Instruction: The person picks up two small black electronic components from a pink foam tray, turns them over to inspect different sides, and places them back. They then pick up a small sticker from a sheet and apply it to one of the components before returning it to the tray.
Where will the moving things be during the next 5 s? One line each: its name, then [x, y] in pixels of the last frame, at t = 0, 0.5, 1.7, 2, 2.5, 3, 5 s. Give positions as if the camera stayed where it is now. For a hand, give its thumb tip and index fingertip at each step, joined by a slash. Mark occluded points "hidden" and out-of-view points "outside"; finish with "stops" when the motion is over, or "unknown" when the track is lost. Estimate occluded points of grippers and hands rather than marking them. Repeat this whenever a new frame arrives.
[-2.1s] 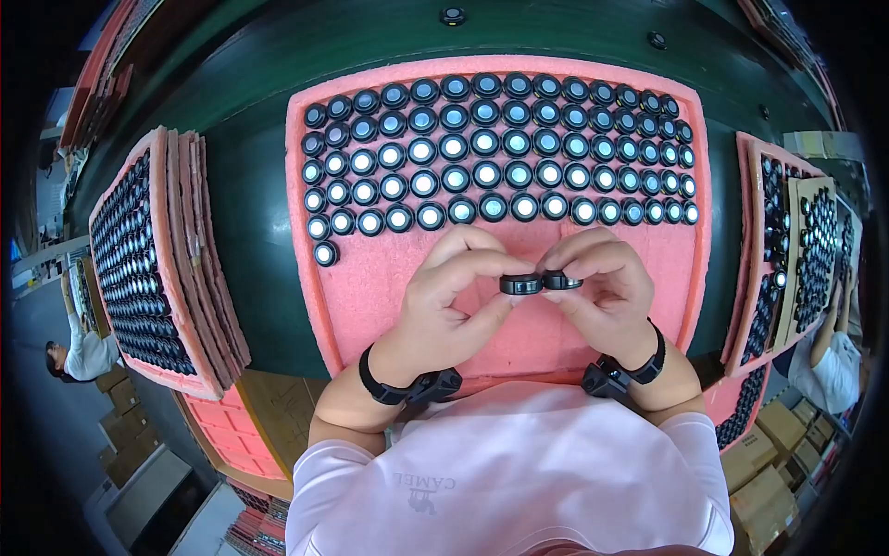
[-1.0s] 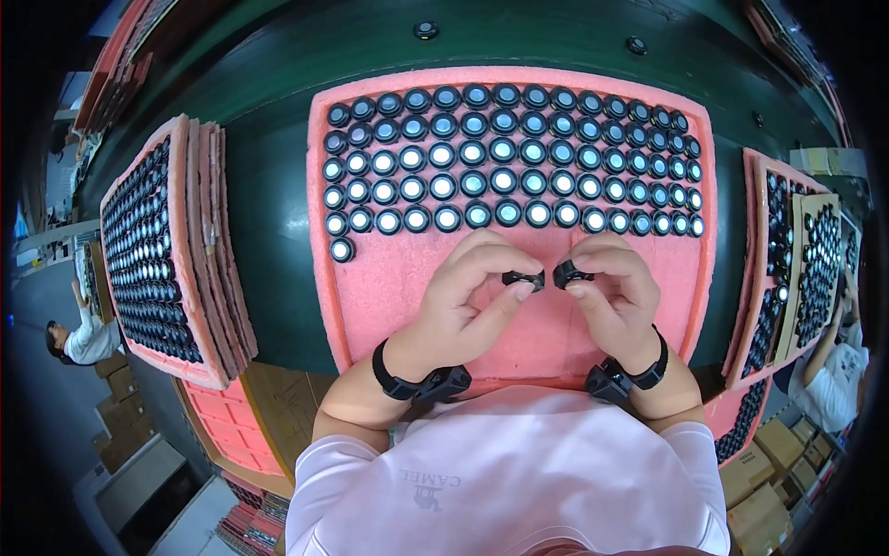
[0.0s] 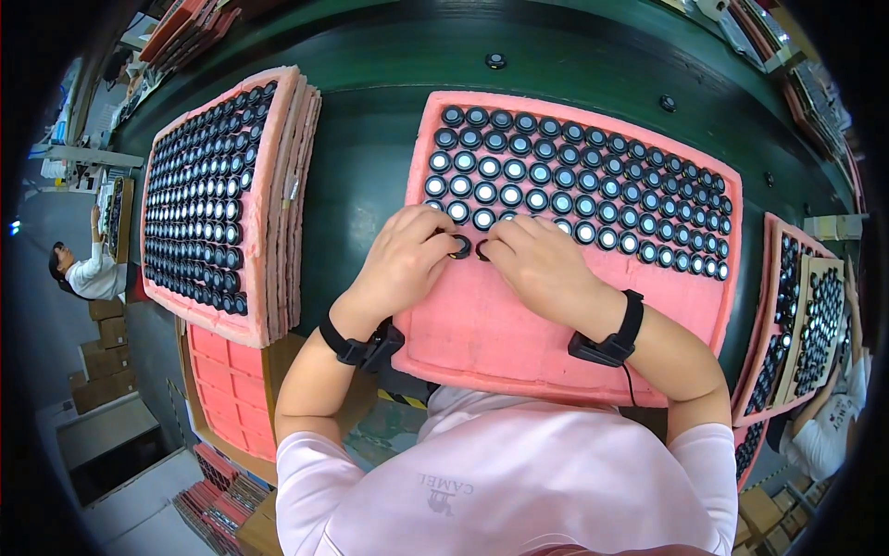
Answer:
round black electronic component: [496, 60] [496, 60] [455, 47] [556, 177] [556, 263] [552, 280] [553, 293]
round black electronic component: [668, 103] [668, 103] [605, 80] [645, 214] [696, 306] [667, 271] [648, 277]
left hand: [445, 258]/[453, 247] [448, 245]/[457, 230] [459, 50]/[449, 30] [580, 202]/[579, 163] [604, 292]/[621, 260] [585, 297]/[604, 263] [575, 290]/[594, 267]
right hand: [504, 263]/[494, 250] [500, 254]/[492, 238] [607, 95]/[612, 78] [620, 221]/[621, 182] [622, 302]/[633, 271] [616, 301]/[630, 269] [612, 299]/[633, 278]

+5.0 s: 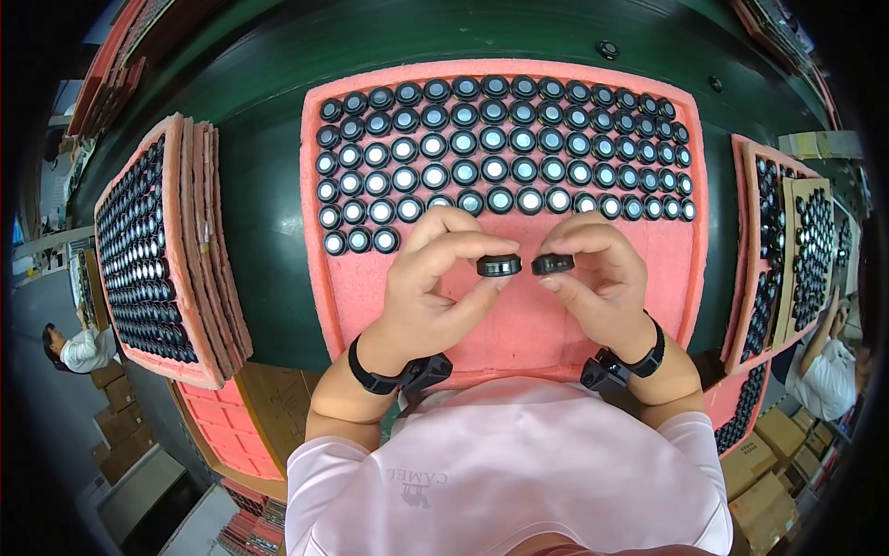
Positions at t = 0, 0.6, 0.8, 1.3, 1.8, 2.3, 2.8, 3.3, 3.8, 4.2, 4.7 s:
round black electronic component: [499, 265] [504, 260] [504, 259] [505, 256] [506, 260] [414, 235] [409, 249] [418, 247] [411, 238] stops
round black electronic component: [553, 264] [552, 265] [551, 268] [552, 269] [554, 265] [551, 259] [486, 256] [448, 254] [437, 241] stops
round black electronic component: [608, 50] [608, 50] [608, 50] [608, 50] [608, 50] [608, 50] [608, 50] [608, 50] [608, 50] [608, 50] [563, 125]
round black electronic component: [715, 83] [715, 83] [715, 83] [715, 83] [715, 83] [715, 83] [715, 83] [715, 83] [715, 83] [641, 75] [549, 78]
left hand: [493, 275]/[506, 248] [497, 270]/[523, 236] unknown
right hand: [541, 278]/[558, 251] [542, 277]/[553, 249] [541, 278]/[553, 253] [551, 278]/[562, 249] [549, 274]/[561, 242] [554, 267]/[565, 241] [502, 260]/[489, 240] [480, 256]/[472, 252] [480, 222]/[478, 211] [593, 38]/[599, 21] [557, 108]/[552, 61]

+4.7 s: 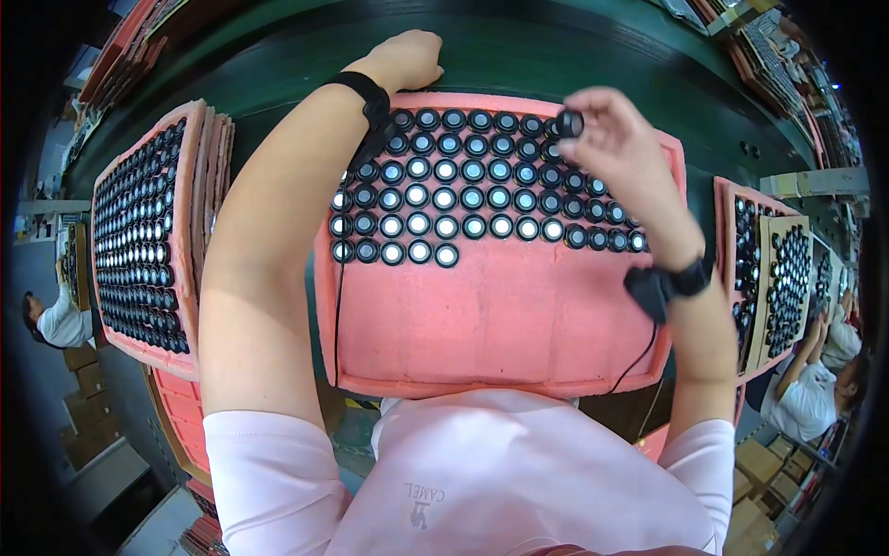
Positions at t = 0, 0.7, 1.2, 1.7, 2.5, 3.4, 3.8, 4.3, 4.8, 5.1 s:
round black electronic component: [496, 161] [512, 267] [516, 279] [516, 270] [517, 273] [513, 278] [500, 268] [494, 268] hidden hidden
round black electronic component: [568, 124] [587, 279] [568, 275] [561, 267] [557, 270] [561, 276] [564, 274] [566, 273] [555, 271] [551, 273]
left hand: [437, 71]/[429, 59] [512, 288]/[511, 253] [511, 296]/[520, 268] [504, 297]/[511, 242] [508, 299]/[517, 272] [508, 298]/[519, 268] [491, 282]/[502, 254] [487, 277]/[496, 264] [477, 270]/[488, 262] [497, 297]/[505, 276]
right hand: [566, 148]/[567, 106] [547, 295]/[560, 260] [546, 299]/[551, 273] [546, 295]/[556, 263] [545, 295]/[557, 265] [547, 289]/[562, 271] [548, 286]/[555, 267] [548, 295]/[560, 255] [535, 307]/[537, 249] [533, 306]/[535, 250]

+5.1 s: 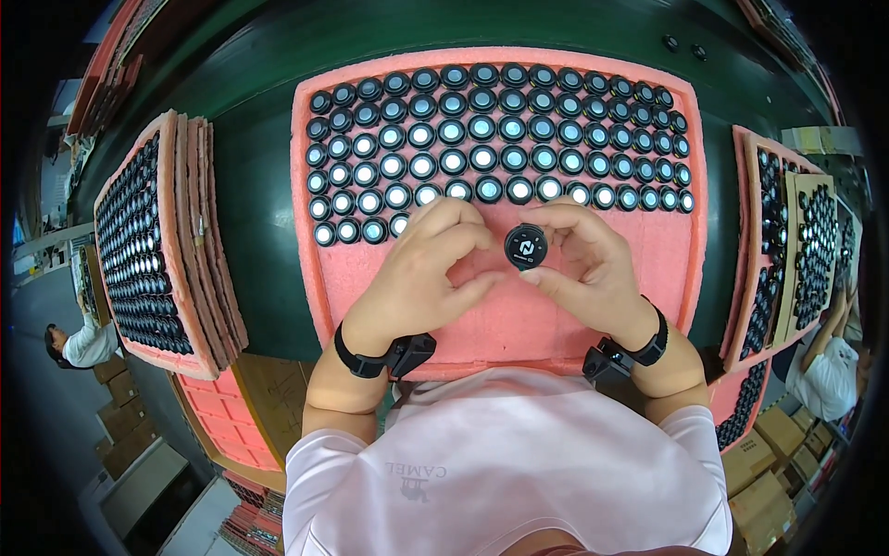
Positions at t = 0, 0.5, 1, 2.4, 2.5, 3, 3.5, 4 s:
round black electronic component: [525, 246] [515, 257] [520, 270] [512, 267] [513, 266] [503, 239] [501, 229] [494, 222]
left hand: [487, 271]/[491, 247] [507, 279]/[502, 242] [499, 282]/[507, 252] [482, 256]/[501, 243] [483, 259]/[501, 246] [447, 229]/[446, 216] [469, 249]/[467, 227] [490, 249]/[483, 229]
right hand: [524, 279]/[520, 216] [516, 284]/[521, 242] [530, 284]/[534, 254] [511, 291]/[511, 238] [512, 288]/[512, 233] [508, 264]/[500, 213] [518, 248]/[515, 227] [549, 181]/[556, 156]

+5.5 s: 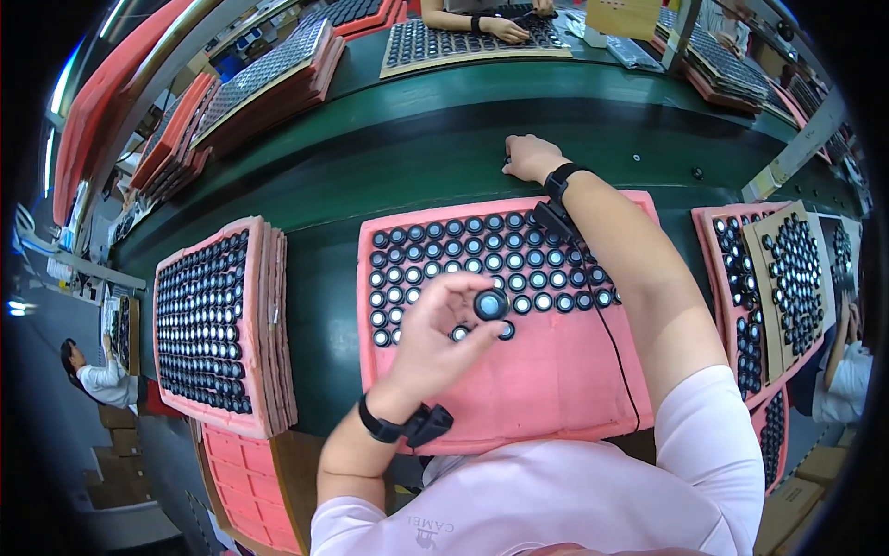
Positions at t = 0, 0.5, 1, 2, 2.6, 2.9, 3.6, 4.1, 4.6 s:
round black electronic component: [489, 304] [477, 312] [508, 337] [511, 334] [510, 343] [515, 348] [515, 346] [510, 342] [495, 336]
round black electronic component: hidden [518, 295] [537, 330] [535, 328] [536, 334] [539, 338] [539, 339] [541, 333] [544, 332]
left hand: [499, 326]/[489, 283] [485, 321]/[474, 290] [512, 350]/[511, 328] [516, 361]/[512, 332] [511, 355]/[515, 332] [513, 359]/[520, 336] [513, 358]/[520, 336] [517, 356]/[516, 331] [501, 347]/[499, 327]
right hand: [506, 166]/[517, 149] [517, 310]/[509, 277] [537, 350]/[533, 329] [540, 358]/[544, 330] [535, 355]/[536, 332] [535, 358]/[540, 336] [533, 360]/[539, 337] [542, 349]/[543, 326] [547, 346]/[549, 327]

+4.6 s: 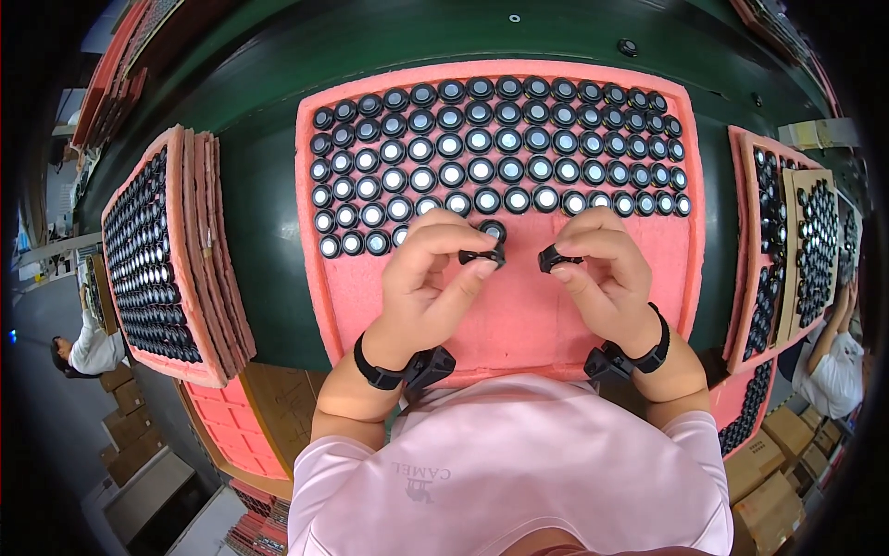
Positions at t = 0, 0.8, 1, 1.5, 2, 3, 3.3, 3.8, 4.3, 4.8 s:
round black electronic component: [482, 257] [528, 240] [526, 249] [519, 230] stops
round black electronic component: [557, 259] [556, 234] [560, 242] [549, 230] stops
round black electronic component: [628, 47] [628, 47] [628, 47] [628, 47] [628, 47] [537, 254] [542, 274] [532, 273] [530, 275] [529, 288]
left hand: [490, 268]/[488, 242] [514, 255]/[529, 235] [513, 257]/[531, 232] [505, 245]/[522, 205] [506, 243]/[517, 217] [474, 235]/[478, 223] [491, 266]/[490, 244] [519, 296]/[523, 246] [519, 296]/[524, 253] [513, 300]/[519, 272]
right hand: [554, 269]/[560, 245] [573, 250]/[565, 231] [575, 252]/[573, 241] [560, 245]/[563, 232] [557, 75]/[571, 61] [528, 264]/[529, 215] [530, 283]/[529, 259] [537, 272]/[527, 246] [541, 288]/[533, 261] [539, 293]/[531, 269]

